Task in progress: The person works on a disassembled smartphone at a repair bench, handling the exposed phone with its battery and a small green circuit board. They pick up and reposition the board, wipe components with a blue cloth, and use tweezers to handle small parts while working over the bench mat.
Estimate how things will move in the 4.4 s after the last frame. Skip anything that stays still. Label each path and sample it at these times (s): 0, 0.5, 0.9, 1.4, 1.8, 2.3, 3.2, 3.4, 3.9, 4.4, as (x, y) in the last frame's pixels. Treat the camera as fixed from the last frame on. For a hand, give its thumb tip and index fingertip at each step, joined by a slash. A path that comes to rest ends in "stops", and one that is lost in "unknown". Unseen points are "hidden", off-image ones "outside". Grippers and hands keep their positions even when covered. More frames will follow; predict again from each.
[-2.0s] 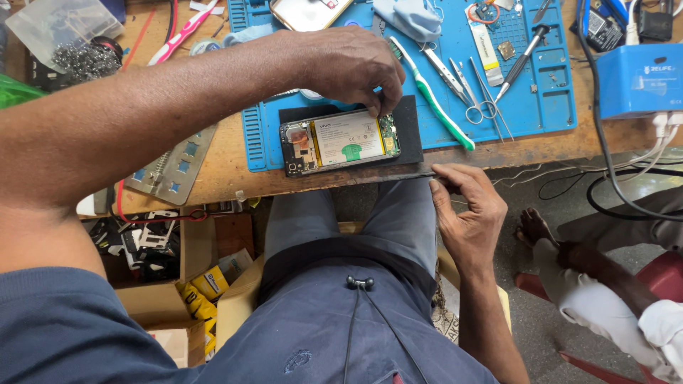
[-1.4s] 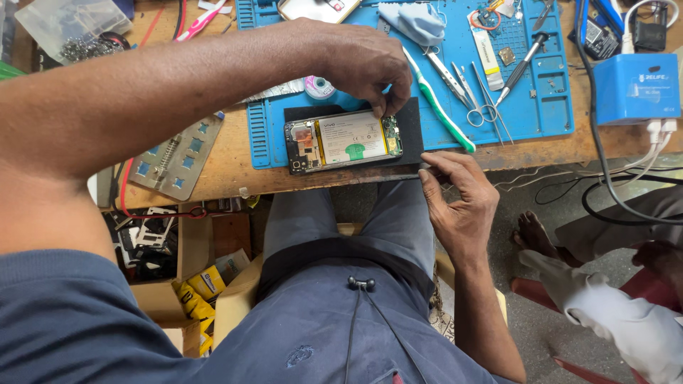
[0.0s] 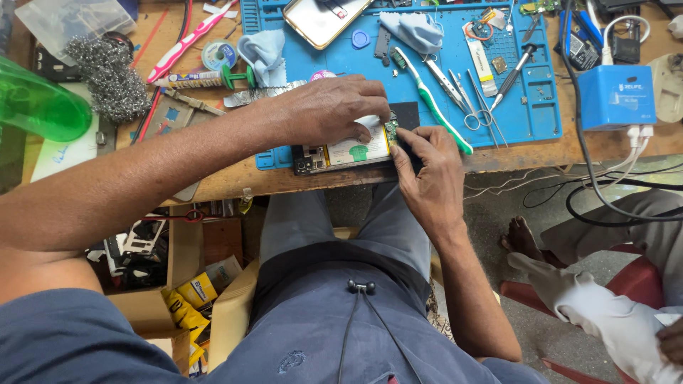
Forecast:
small green circuit board: (392, 132) (392, 137) (393, 137) (391, 131) (390, 130) (389, 122) outside (346, 37) (361, 71) (358, 71)
left hand: (366, 146)/(386, 123) (365, 144)/(394, 117) (365, 143)/(381, 120) (366, 142)/(375, 125) (366, 143)/(376, 126) (369, 143)/(381, 125) outside outside/(359, 1) (388, 47)/(385, 58) (371, 37)/(379, 40)
right hand: (393, 148)/(400, 130) (409, 149)/(409, 129) (411, 149)/(408, 129) (404, 143)/(399, 130) (403, 141)/(400, 128) (389, 141)/(397, 126) (386, 58)/(393, 55) (404, 44)/(402, 52) (402, 49)/(395, 45) (450, 69)/(437, 71)

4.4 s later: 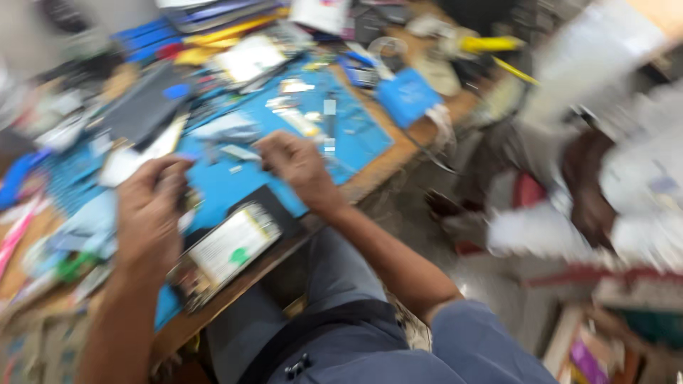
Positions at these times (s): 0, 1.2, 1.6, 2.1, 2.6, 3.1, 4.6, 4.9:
small green circuit board: (190, 198) (191, 187) (198, 181) (208, 173) (217, 165) hidden (217, 166) (217, 168)
left hand: (182, 168)/(193, 165) (188, 150)/(197, 151) (219, 166)/(228, 168) (219, 165)/(220, 163) (214, 162)/(219, 166) (218, 165)/(222, 170) (208, 170)/(203, 142) (214, 171)/(203, 143)
right hand: (268, 154)/(261, 159) (435, 297)/(434, 309) (258, 172)/(249, 158) (231, 160)/(227, 153) (225, 171)/(223, 154) (225, 170)/(222, 159) (232, 154)/(232, 155) (234, 153)/(238, 153)

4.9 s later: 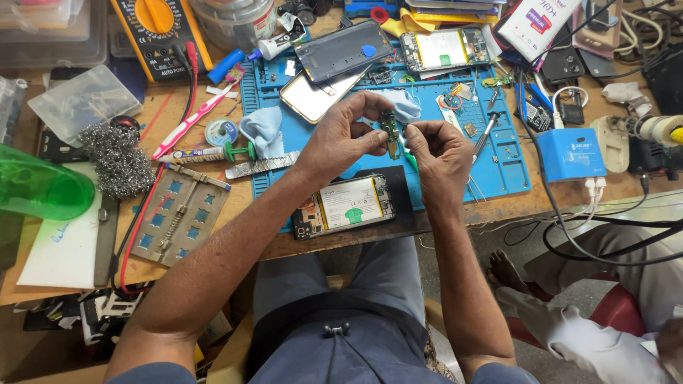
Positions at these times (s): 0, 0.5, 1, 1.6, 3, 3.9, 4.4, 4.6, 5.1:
left hand: (388, 135)/(392, 107) (382, 135)/(392, 110) (385, 137)/(394, 112) (388, 140)/(395, 112) (388, 143)/(396, 111) (386, 139)/(397, 112) (390, 142)/(402, 118) stops
right hand: (408, 128)/(409, 129) (397, 138)/(397, 136) (396, 141)/(400, 131) (401, 140)/(402, 127) (403, 142)/(404, 129) (408, 138)/(409, 131) stops

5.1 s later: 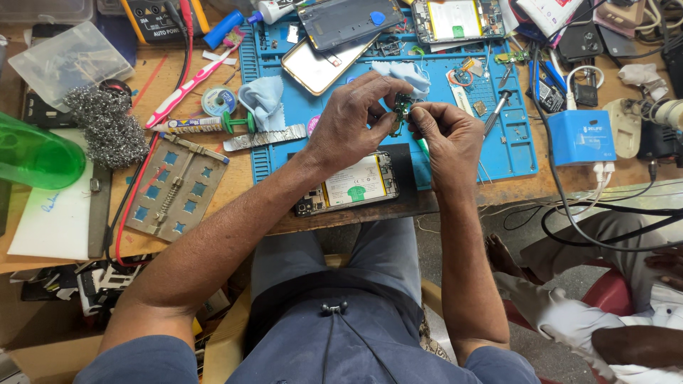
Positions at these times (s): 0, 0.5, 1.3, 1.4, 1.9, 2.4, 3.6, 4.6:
left hand: (394, 115)/(410, 90) (391, 115)/(399, 112) (403, 111)/(397, 114) (403, 109)/(398, 114) (404, 112)/(404, 113) (403, 116)/(406, 99) (403, 116)/(407, 98) (402, 123)/(410, 104)
right hand: (414, 111)/(413, 108) (415, 109)/(414, 106) (409, 117)/(411, 110) (408, 120)/(411, 111) (425, 110)/(425, 106) (420, 109)/(428, 98) (419, 115)/(421, 106) (415, 115)/(434, 102)

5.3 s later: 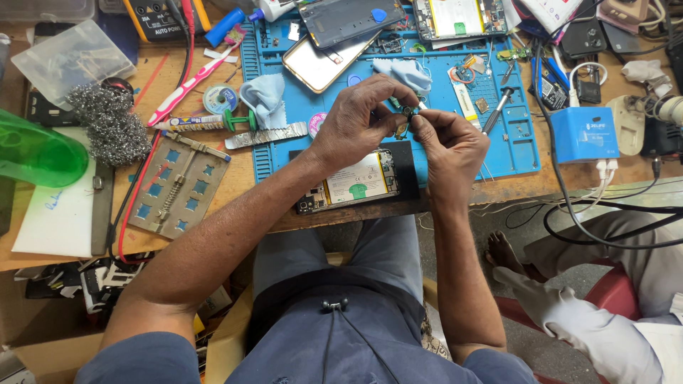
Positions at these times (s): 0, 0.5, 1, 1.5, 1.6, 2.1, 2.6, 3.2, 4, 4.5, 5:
small green circuit board: (406, 114) (409, 116) (411, 112) (413, 112) (415, 117) (412, 114) (417, 112) (419, 110) (418, 113) (403, 133) (420, 125)
left hand: (406, 119)/(414, 102) (407, 121)/(415, 106) (408, 118)/(397, 103) (413, 120)/(408, 101) (411, 119)/(415, 105) (406, 116)/(412, 116) (409, 118)/(413, 116) (409, 116)/(416, 114) (405, 119)/(414, 118) (405, 121)/(414, 129) (410, 126)/(408, 116)
right hand: (415, 118)/(420, 114) (415, 120)/(428, 109) (419, 123)/(426, 115) (414, 126)/(427, 114) (419, 125)/(428, 116) (422, 123)/(428, 111) (424, 124)/(422, 120) (437, 122)/(424, 122) (429, 119)/(420, 123) (421, 130)/(430, 114) (426, 130)/(438, 118)

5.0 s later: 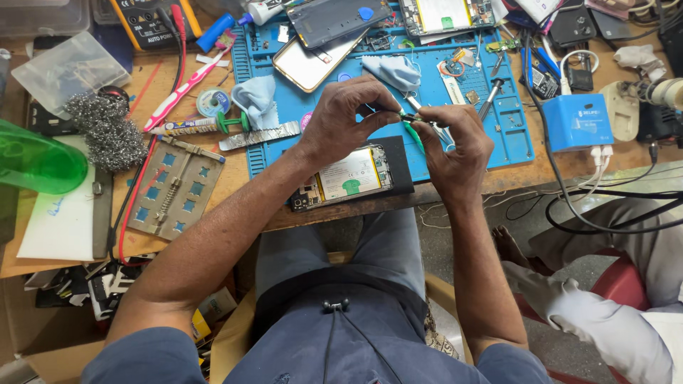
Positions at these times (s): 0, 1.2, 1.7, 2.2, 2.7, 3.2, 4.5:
small green circuit board: (408, 117) (407, 121) (340, 20) (310, 18) (314, 23) (310, 21) (279, 2)
light blue cloth: (393, 71) (393, 71) (393, 71) (391, 65) (440, 62) stops
green and white toothbrush: (417, 140) (417, 140) (417, 140) (417, 140) (417, 140) (465, 107) (467, 112)
left hand: (398, 119)/(395, 109) (397, 121)/(397, 113) (318, 19)/(320, 10) (293, 7)/outside (301, 11)/outside (295, 10)/outside outside
right hand: (414, 122)/(424, 110) (412, 126)/(414, 112) (407, 88)/(411, 80) (400, 77)/(402, 58) (462, 67)/(456, 45) (463, 106)/(469, 85) (465, 58)/(465, 47)

